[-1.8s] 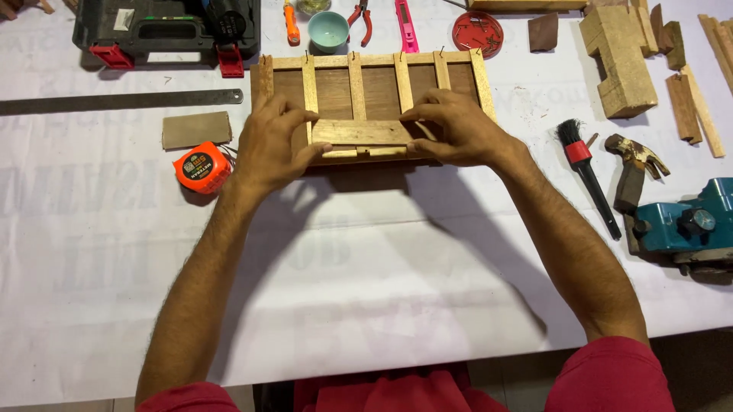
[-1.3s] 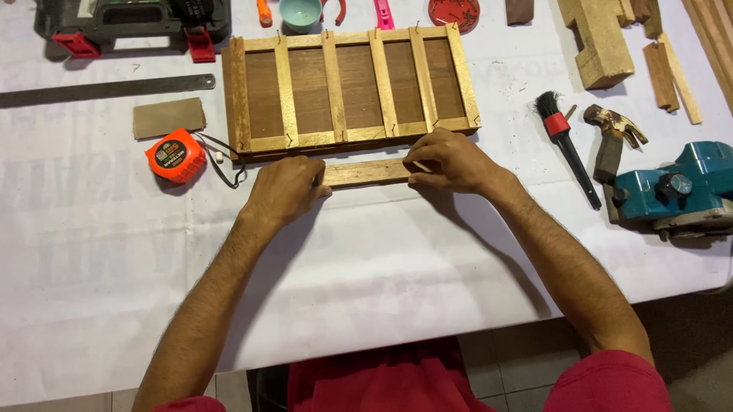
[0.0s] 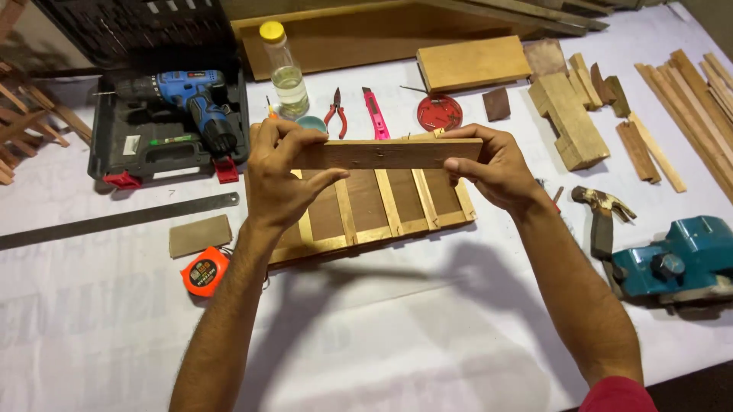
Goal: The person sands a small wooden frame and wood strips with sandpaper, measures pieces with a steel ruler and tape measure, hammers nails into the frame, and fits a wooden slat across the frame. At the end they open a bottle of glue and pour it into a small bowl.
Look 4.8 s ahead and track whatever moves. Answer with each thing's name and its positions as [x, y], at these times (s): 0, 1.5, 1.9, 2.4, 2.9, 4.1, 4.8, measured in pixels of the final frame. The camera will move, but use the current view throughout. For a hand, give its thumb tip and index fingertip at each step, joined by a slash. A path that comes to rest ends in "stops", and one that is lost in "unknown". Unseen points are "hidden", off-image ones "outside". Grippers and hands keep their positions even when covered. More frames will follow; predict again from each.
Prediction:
short flat wooden slat: [384, 153] [210, 179] [105, 218] [153, 252] [153, 259] [150, 265] [150, 265]
orange tape measure: [205, 272] [205, 272] [205, 272] [205, 272] [205, 272] [205, 272] [187, 241]
left hand: [345, 174]/[321, 138] [104, 146]/[135, 123] [11, 204]/[40, 178] [107, 236]/[114, 227] [113, 238]/[107, 225] [88, 225]/[75, 230] [170, 246]/[175, 234]
right hand: [448, 166]/[441, 143] [204, 209]/[204, 195] [39, 244]/[58, 231] [110, 255]/[121, 256] [108, 243]/[124, 225] [103, 231]/[119, 221] [166, 267]/[169, 229]

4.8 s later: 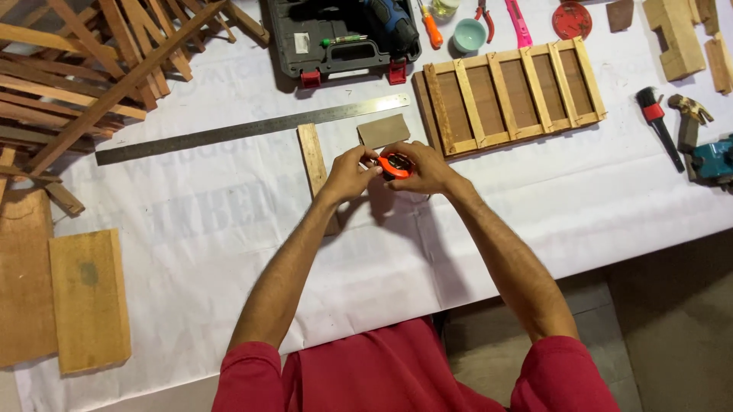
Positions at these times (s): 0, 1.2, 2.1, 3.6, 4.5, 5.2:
orange tape measure: [395, 166] [370, 126] [368, 125] [422, 176] [632, 109] [640, 71]
left hand: [379, 170]/[375, 158] [295, 128]/[289, 128] [300, 128]/[294, 132] [423, 200]/[422, 162] [636, 129]/[672, 80] [631, 82]/[646, 49]
right hand: [390, 188]/[384, 155] [353, 127]/[352, 116] [353, 129]/[353, 117] [449, 163]/[415, 171] [644, 122]/[645, 101] [656, 81]/[671, 50]

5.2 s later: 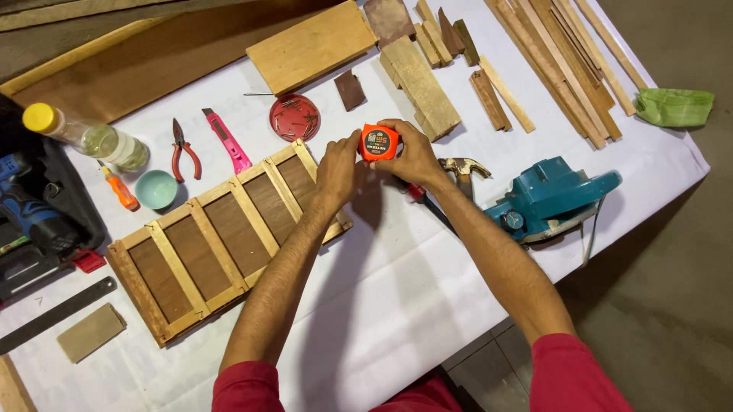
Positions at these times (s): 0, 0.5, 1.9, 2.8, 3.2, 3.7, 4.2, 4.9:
orange tape measure: [378, 143] [378, 124] stops
folded tan sandpaper: [90, 333] [90, 333] [90, 333] [90, 333] [90, 333] [90, 333] [75, 318] [24, 338]
left hand: [360, 168]/[356, 129] [367, 138]/[361, 107] [303, 216]/[290, 192] [258, 245]/[240, 225] [133, 322]/[103, 311] [63, 377]/[37, 367] [43, 352]/[9, 342] outside
right hand: [374, 167]/[379, 125] [374, 141]/[384, 100] [326, 210]/[328, 185] [290, 249]/[285, 222] [163, 312]/[153, 283] [76, 374]/[71, 352] [74, 340]/[63, 334] [19, 375]/[38, 362]

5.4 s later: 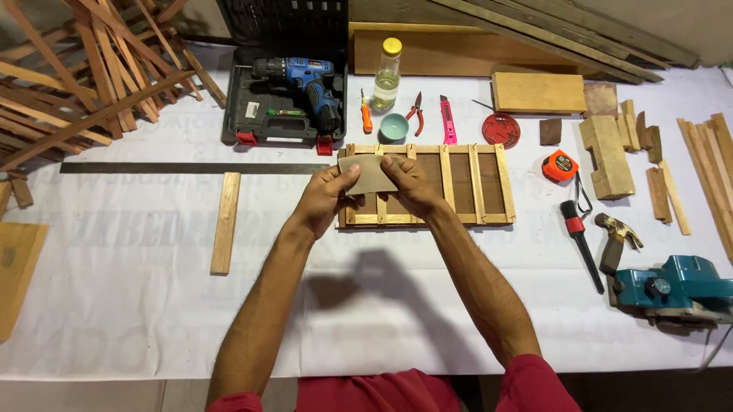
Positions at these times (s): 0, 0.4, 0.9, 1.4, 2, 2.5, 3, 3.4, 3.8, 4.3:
folded tan sandpaper: [368, 174] [358, 185] [325, 191] [229, 208] [236, 214] [237, 183] [235, 171] [232, 197] [227, 236] [234, 196]
left hand: [357, 166]/[368, 174] [368, 167]/[364, 177] [288, 171]/[319, 188] [212, 192]/[222, 202] [210, 225]/[227, 214] [212, 195]/[226, 180] [215, 181]/[227, 164] [211, 208]/[224, 190] [204, 250]/[219, 230] [211, 206]/[226, 189]
right hand: [392, 154]/[374, 168] [384, 165]/[374, 185] [357, 161]/[329, 182] [237, 198]/[239, 208] [251, 228]/[235, 212] [256, 197]/[239, 180] [247, 177]/[236, 161] [253, 206]/[232, 188] [251, 250]/[229, 229] [243, 205]/[234, 189]

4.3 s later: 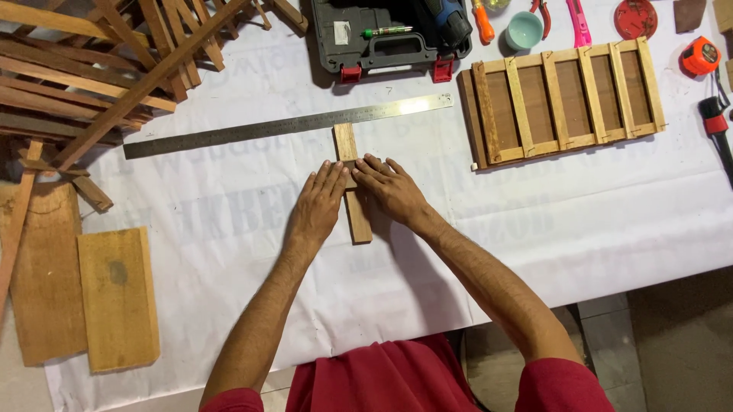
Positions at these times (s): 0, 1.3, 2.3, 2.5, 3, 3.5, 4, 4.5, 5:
short flat wooden slat: [353, 185] [353, 185] [353, 185] [353, 185] [353, 185] [353, 185] [353, 185] [353, 185] [362, 202]
folded tan sandpaper: [349, 175] [356, 194] [342, 130] [345, 141] [344, 193] [345, 151] [390, 154] [414, 151] [435, 172]
left hand: [330, 193]/[344, 170] [335, 211]/[350, 188] [324, 153]/[339, 129] [327, 160]/[342, 138] [327, 213]/[340, 189] [330, 173]/[342, 150] [370, 150]/[373, 148] [398, 160]/[398, 150] [367, 197]/[341, 170]
right hand: [367, 187]/[354, 169] [373, 206]/[361, 187] [361, 148]/[349, 129] [365, 155]/[352, 136] [377, 202]/[351, 185] [367, 168]/[352, 146] [421, 155]/[396, 140] [427, 176]/[420, 150] [366, 179]/[370, 166]

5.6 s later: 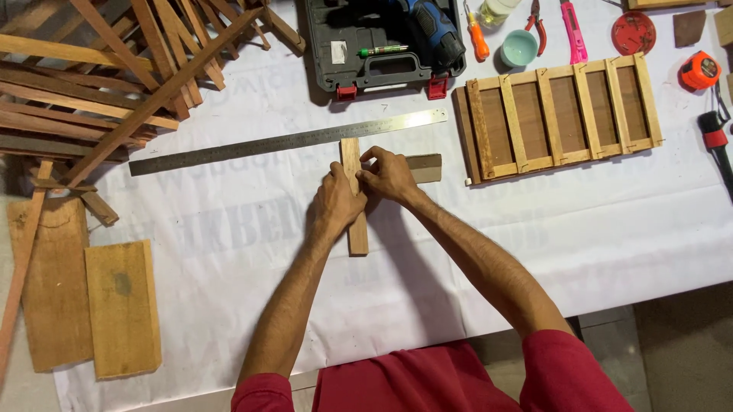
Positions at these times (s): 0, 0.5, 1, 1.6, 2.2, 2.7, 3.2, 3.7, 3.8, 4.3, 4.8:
short flat wooden slat: [354, 195] [442, 184] [575, 173] [596, 192] [590, 219] [586, 214] [592, 212] stops
black brush with red collar: [719, 153] [719, 153] [719, 153] [719, 153] [719, 153] [719, 153] [719, 153] [719, 153] [719, 153] [691, 177] outside
left hand: [361, 194]/[337, 172] [449, 208]/[450, 177] [560, 207]/[569, 175] [594, 220]/[586, 193] [575, 243]/[574, 222] [572, 224]/[556, 215] [571, 226]/[560, 222] [671, 219]/[667, 208] [695, 209]/[695, 197] [708, 181]/outside outside
right hand: [360, 173]/[367, 160] [491, 168]/[493, 150] [653, 163]/[648, 150] [669, 180]/[660, 172] [635, 234]/[644, 213] [638, 214]/[634, 205] [631, 221]/[635, 214] [698, 207]/[706, 197] [727, 200]/outside [724, 198]/outside outside

